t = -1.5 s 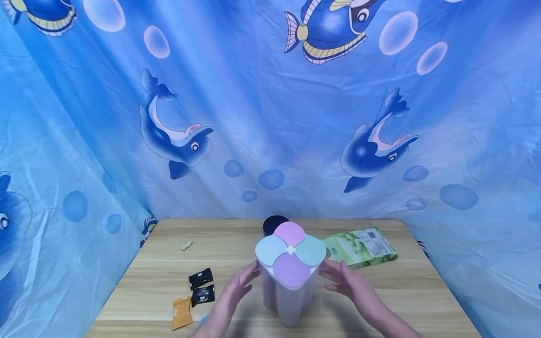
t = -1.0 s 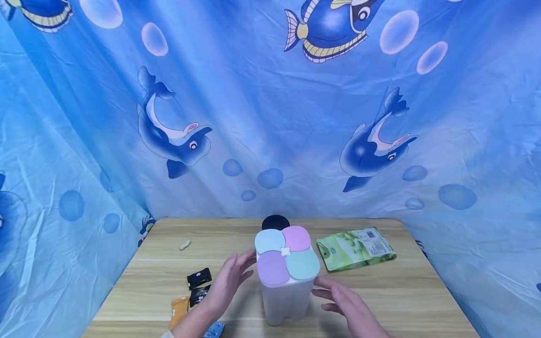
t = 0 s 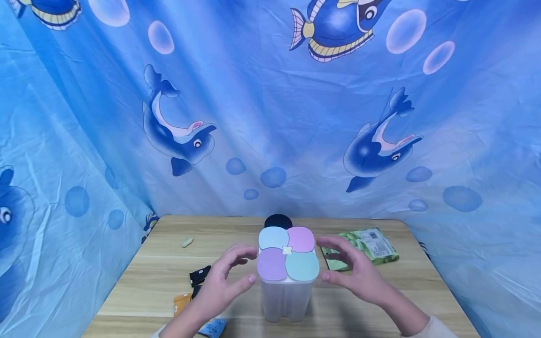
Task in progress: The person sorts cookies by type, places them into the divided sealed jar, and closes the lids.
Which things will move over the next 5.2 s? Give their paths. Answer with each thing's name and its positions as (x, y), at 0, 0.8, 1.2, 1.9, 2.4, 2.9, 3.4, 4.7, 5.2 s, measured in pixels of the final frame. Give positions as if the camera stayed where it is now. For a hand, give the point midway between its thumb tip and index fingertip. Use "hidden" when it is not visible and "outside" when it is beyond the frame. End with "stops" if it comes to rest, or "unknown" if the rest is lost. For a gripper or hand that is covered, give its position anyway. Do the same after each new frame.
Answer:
purple flip lid: (272, 265) (272, 265) (272, 265) (272, 265) (270, 267) (269, 266) (276, 254) (281, 250) (279, 251)
left hand: (250, 263) (257, 270) (259, 269) (261, 270) (257, 264) (255, 270) (260, 247) (267, 241) (261, 242)
right hand: (317, 257) (306, 252) (306, 253) (306, 252) (303, 255) (302, 255) (302, 255) (289, 259) (287, 265)

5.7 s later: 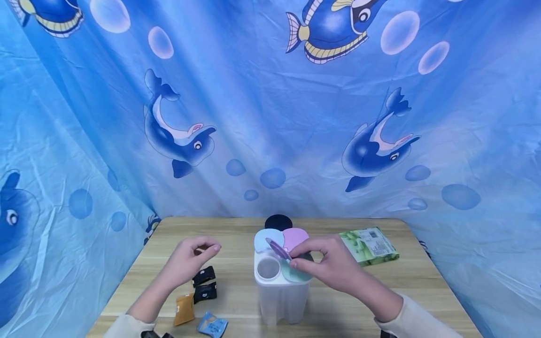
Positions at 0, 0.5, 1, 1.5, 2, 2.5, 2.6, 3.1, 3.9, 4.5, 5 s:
black cookie packet: (204, 276) (204, 276) (204, 276) (203, 276) (200, 273) (209, 258) (214, 253) (239, 247) (265, 256) (269, 266) (266, 269)
left hand: (215, 248) (196, 271) (197, 276) (196, 279) (194, 275) (204, 256) (208, 253) (230, 243) (256, 252) (263, 263) (273, 275)

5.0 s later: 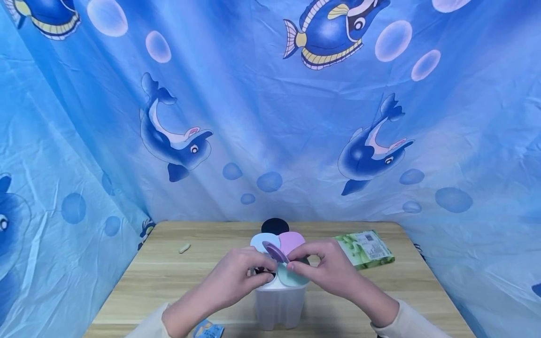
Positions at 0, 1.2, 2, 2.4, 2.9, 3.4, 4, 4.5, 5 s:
orange cookie packet: (181, 316) (181, 316) (180, 315) (182, 310) (180, 308) (184, 302) (217, 267) (253, 257) (262, 265)
left hand: (271, 278) (190, 286) (177, 312) (173, 312) (171, 309) (174, 299) (206, 263) (241, 255) (254, 264)

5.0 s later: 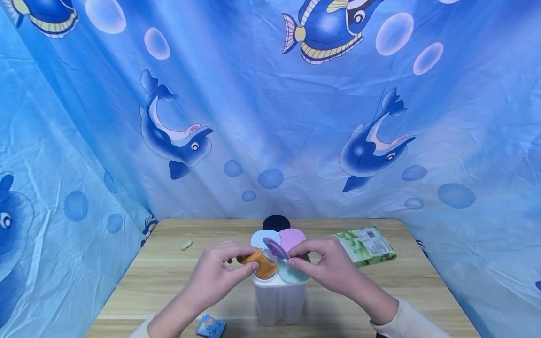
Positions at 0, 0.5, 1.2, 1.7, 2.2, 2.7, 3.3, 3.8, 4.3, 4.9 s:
black cookie packet: (204, 293) (204, 293) (204, 293) (204, 293) (204, 293) (204, 293) (204, 292) (204, 292) (202, 289) (199, 279)
left hand: (254, 262) (255, 262) (264, 268) (264, 274) (232, 258) (201, 279) (197, 286) (197, 291) (195, 291) (191, 277)

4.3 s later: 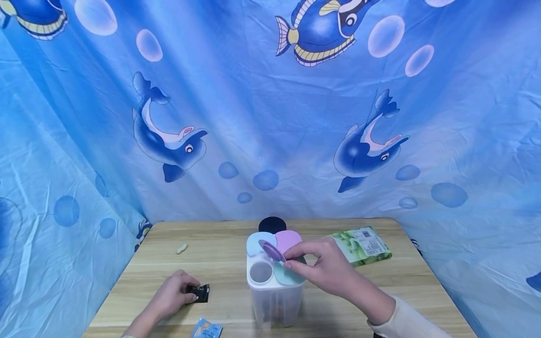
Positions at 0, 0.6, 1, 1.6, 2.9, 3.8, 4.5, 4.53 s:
black cookie packet: (198, 293) (194, 283) (203, 271) (230, 253) (260, 273) hidden hidden hidden
left hand: (191, 295) (186, 281) (195, 266) (217, 249) (258, 273) (257, 269) (214, 296) (212, 298)

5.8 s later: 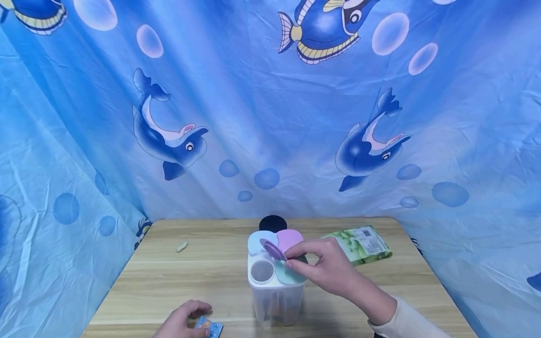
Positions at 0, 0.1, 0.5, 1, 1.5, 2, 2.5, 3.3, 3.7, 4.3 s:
purple flip lid: (272, 250) (272, 249) (273, 250) (273, 250) (274, 250) (273, 251) (273, 250) (273, 250) (274, 252) (267, 260)
blue cookie packet: (209, 328) (209, 327) (209, 328) (208, 325) (213, 307) (236, 268) (260, 263) hidden hidden hidden
left hand: (206, 324) (206, 325) (204, 328) (205, 327) (208, 302) (225, 259) (249, 256) (263, 270) (260, 248) (260, 259)

